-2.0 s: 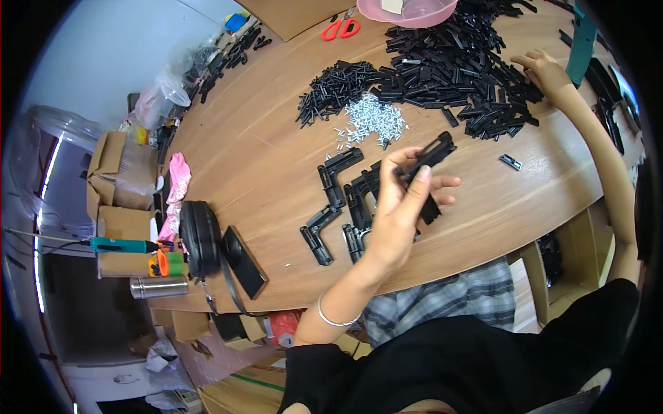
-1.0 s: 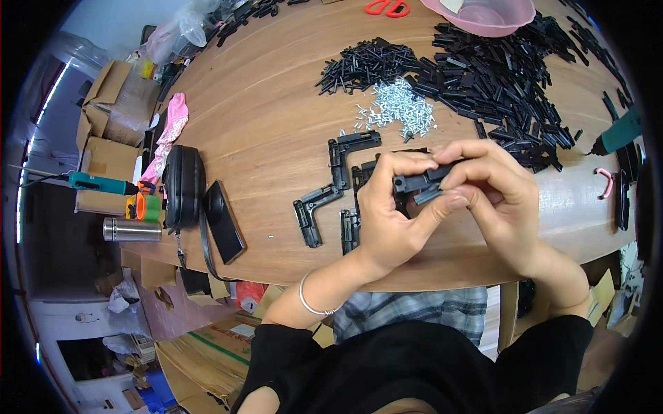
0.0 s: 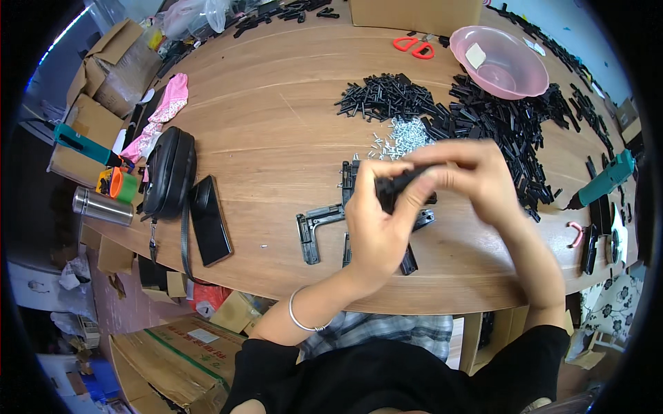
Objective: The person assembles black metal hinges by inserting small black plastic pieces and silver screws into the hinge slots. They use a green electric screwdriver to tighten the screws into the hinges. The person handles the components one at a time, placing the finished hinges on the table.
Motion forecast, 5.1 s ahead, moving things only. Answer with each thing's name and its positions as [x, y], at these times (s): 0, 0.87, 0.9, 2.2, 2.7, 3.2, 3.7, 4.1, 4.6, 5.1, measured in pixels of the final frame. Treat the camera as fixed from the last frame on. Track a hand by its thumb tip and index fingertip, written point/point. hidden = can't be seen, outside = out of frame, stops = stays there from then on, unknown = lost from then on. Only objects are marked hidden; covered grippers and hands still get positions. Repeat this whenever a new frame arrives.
black L-shaped hinge: [399, 184] [413, 191] [415, 202] [419, 358] [296, 302] [286, 252] [280, 248] stops
black L-shaped hinge: [312, 225] [312, 225] [312, 225] [312, 225] [312, 225] [302, 228] [278, 273] [284, 277] [311, 299] [324, 338]
small black plastic pin: hidden [487, 225] [478, 243] hidden hidden hidden hidden hidden hidden hidden
small black plastic pin: hidden hidden hidden hidden hidden hidden [366, 115] [363, 166] [354, 254] [340, 347]
left hand: [418, 177]/[404, 171] [382, 181]/[423, 164] [383, 195]/[427, 179] [386, 375]/[412, 345] [284, 312]/[278, 287] [290, 255]/[278, 237] [269, 264]/[283, 246] [286, 289]/[284, 250] [290, 294]/[312, 262] [301, 343]/[328, 305]
right hand: [428, 165]/[418, 154] [487, 232]/[487, 216] [479, 253]/[483, 237] [413, 354]/[391, 341] [362, 299]/[350, 289] [328, 239]/[329, 219] [369, 122]/[373, 116] [385, 98]/[392, 90] [404, 260]/[390, 248] [351, 349]/[342, 347]

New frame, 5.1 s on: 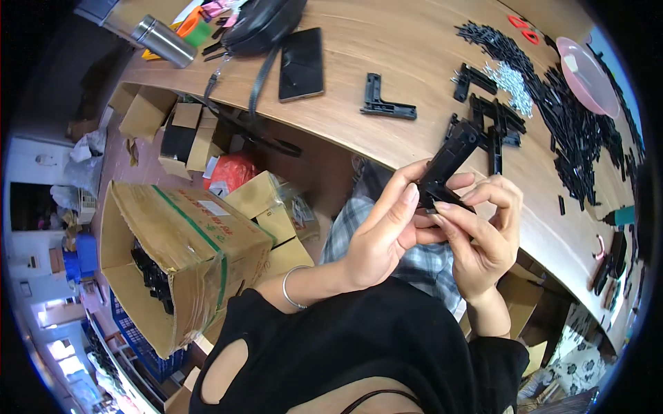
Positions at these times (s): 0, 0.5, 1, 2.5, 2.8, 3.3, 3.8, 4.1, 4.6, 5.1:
black L-shaped hinge: [440, 178] [454, 197] [470, 203] [406, 137] stops
black L-shaped hinge: [468, 78] [468, 78] [468, 78] [468, 78] [478, 82] [466, 57] [487, 160] [502, 168] [496, 200] [500, 210]
small black plastic pin: [432, 211] [435, 224] hidden hidden hidden hidden hidden hidden hidden hidden
small black plastic pin: hidden hidden hidden hidden hidden [542, 65] [490, 192] [491, 192] hidden hidden
left hand: [405, 181]/[438, 157] [434, 230]/[438, 171] [448, 222]/[465, 181] [440, 97]/[421, 80] [473, 87]/[456, 66] [480, 55]/[473, 60] [478, 140]/[497, 139] [493, 177]/[500, 148] [478, 211]/[488, 167] [471, 215]/[500, 174]
right hand: [435, 223]/[443, 205] [437, 230]/[463, 218] [451, 232]/[484, 206] [490, 50]/[484, 43] [486, 47]/[484, 43] [543, 72]/[542, 64] [497, 193]/[508, 185] [488, 196]/[504, 190] [496, 231]/[535, 186] [484, 206]/[476, 194]

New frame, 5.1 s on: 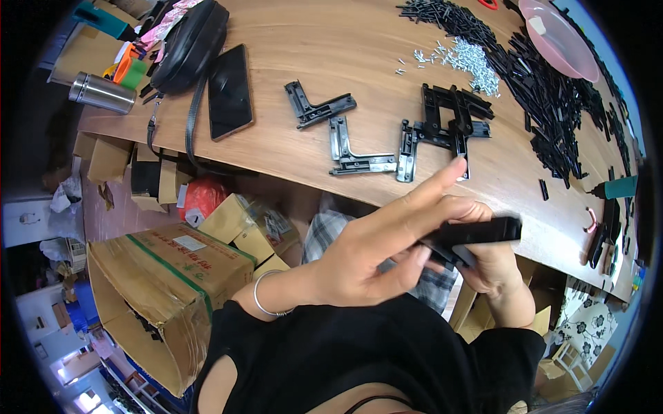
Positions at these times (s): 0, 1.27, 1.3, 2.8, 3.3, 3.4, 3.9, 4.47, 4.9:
black L-shaped hinge: [349, 157] [333, 141] [332, 144] [355, 151] stops
black L-shaped hinge: [466, 234] [288, 136] stops
black L-shaped hinge: [464, 100] hidden hidden [439, 205] [454, 214] [460, 222] [484, 281] [505, 199] [505, 193]
left hand: [426, 255]/[461, 197] [336, 145]/[330, 109] [326, 137]/[331, 107] [414, 201]/[435, 177] [432, 240]/[440, 186] [434, 245]/[444, 191] [454, 294]/[485, 261] [499, 202]/[494, 169] [454, 91]/[429, 63]
right hand: [446, 230]/[436, 216] [416, 144]/[405, 107] [400, 151]/[387, 115] [445, 245]/[460, 236] [435, 243]/[469, 230] [436, 249]/[496, 223] [464, 264]/[451, 263] [492, 229]/[505, 205] [511, 205]/[514, 185]

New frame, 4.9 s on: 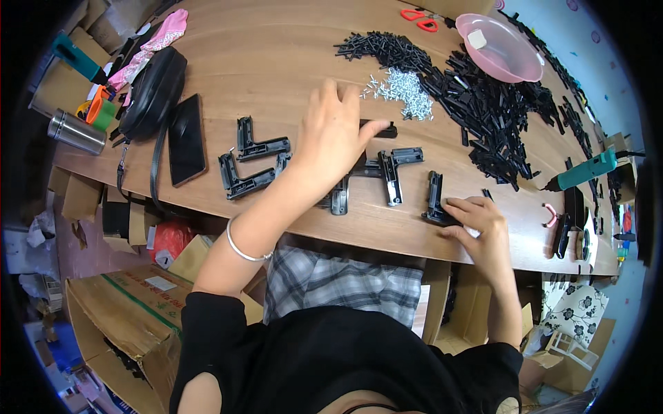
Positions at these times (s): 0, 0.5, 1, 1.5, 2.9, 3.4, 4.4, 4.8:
black L-shaped hinge: [371, 130] [330, 102] [338, 191] [384, 208] [436, 262] [351, 161] [273, 107] [273, 107]
black L-shaped hinge: [393, 166] [393, 166] [393, 166] [393, 166] [393, 166] [393, 166] [325, 207] [311, 198]
small black plastic pin: hidden hidden [440, 102] [427, 236] hidden hidden hidden hidden
left hand: [386, 122]/[361, 99] [337, 98]/[342, 101] [315, 181]/[347, 171] [366, 207]/[392, 190] [396, 270]/[419, 237] [348, 161]/[333, 125] [326, 210]/[343, 193] [306, 200]/[320, 177]
right hand: [455, 219]/[456, 200] [420, 68]/[418, 62] [442, 116]/[439, 106] [431, 245]/[440, 232] [442, 256]/[408, 243] [428, 194]/[414, 173] [399, 68]/[393, 64] [416, 45]/[412, 47]

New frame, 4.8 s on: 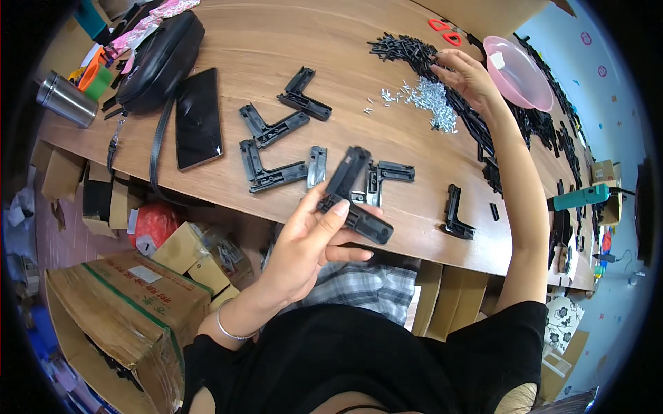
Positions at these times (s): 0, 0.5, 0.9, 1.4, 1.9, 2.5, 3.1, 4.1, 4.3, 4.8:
black L-shaped hinge: [346, 202] [391, 210] [410, 227] [427, 236] [436, 259] [445, 268] [429, 220] stops
black L-shaped hinge: [380, 175] [380, 175] [380, 175] [380, 175] [380, 175] [380, 175] [380, 175] [380, 192] [380, 195] [404, 220]
small black plastic pin: hidden [461, 205] [438, 251] [418, 262] hidden hidden hidden hidden hidden hidden
small black plastic pin: hidden hidden hidden hidden hidden hidden hidden hidden [463, 85] [460, 239]
left hand: [342, 204]/[349, 178] [369, 207]/[394, 188] [397, 225]/[406, 197] [418, 253]/[414, 211] [420, 278]/[428, 229] [427, 276]/[443, 239] [411, 205]/[409, 177] [377, 204]/[381, 176] [372, 204]/[386, 183] [390, 218]/[405, 203]
right hand: [443, 57]/[436, 56] [469, 210]/[456, 181] [439, 255]/[452, 245] [414, 267]/[426, 258] [441, 281]/[454, 241] [438, 277]/[435, 265] [447, 241]/[441, 226] [452, 72]/[448, 66] [473, 93]/[459, 86] [465, 243]/[462, 219]

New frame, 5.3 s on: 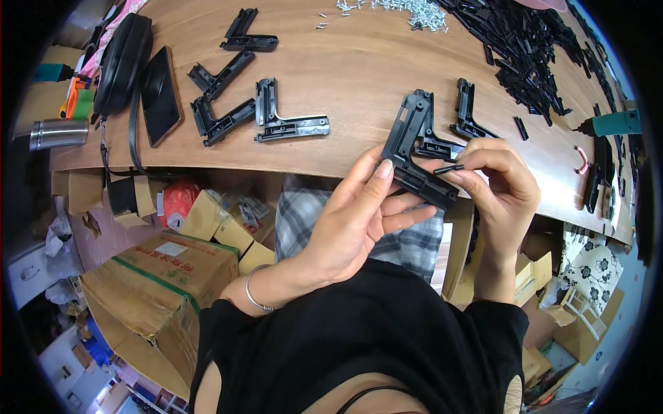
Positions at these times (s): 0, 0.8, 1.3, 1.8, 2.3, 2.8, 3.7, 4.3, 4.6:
black L-shaped hinge: [432, 143] [432, 143] [432, 143] [432, 143] [434, 132] [444, 135] [458, 140] stops
black L-shaped hinge: [408, 160] [411, 155] [437, 193] [429, 257] [374, 125] [380, 106] [373, 102] stops
small black plastic pin: [448, 169] [402, 189] hidden hidden hidden hidden hidden hidden hidden
flat black plastic insert: hidden hidden hidden hidden hidden [529, 88] [473, 130] hidden hidden
left hand: [383, 160]/[410, 141] [379, 168]/[401, 133] [408, 219]/[420, 167] [414, 255]/[433, 217] [370, 111]/[371, 73] [402, 122]/[370, 68] [466, 156]/[469, 98] [470, 157]/[463, 103] [472, 164]/[465, 96]
right hand: [453, 172]/[466, 161] [414, 200]/[419, 183] [429, 228]/[473, 176] [415, 222]/[403, 221] [450, 161]/[439, 138] [536, 98]/[534, 85] [491, 141]/[493, 128] [498, 61]/[496, 49] [485, 57]/[488, 48]

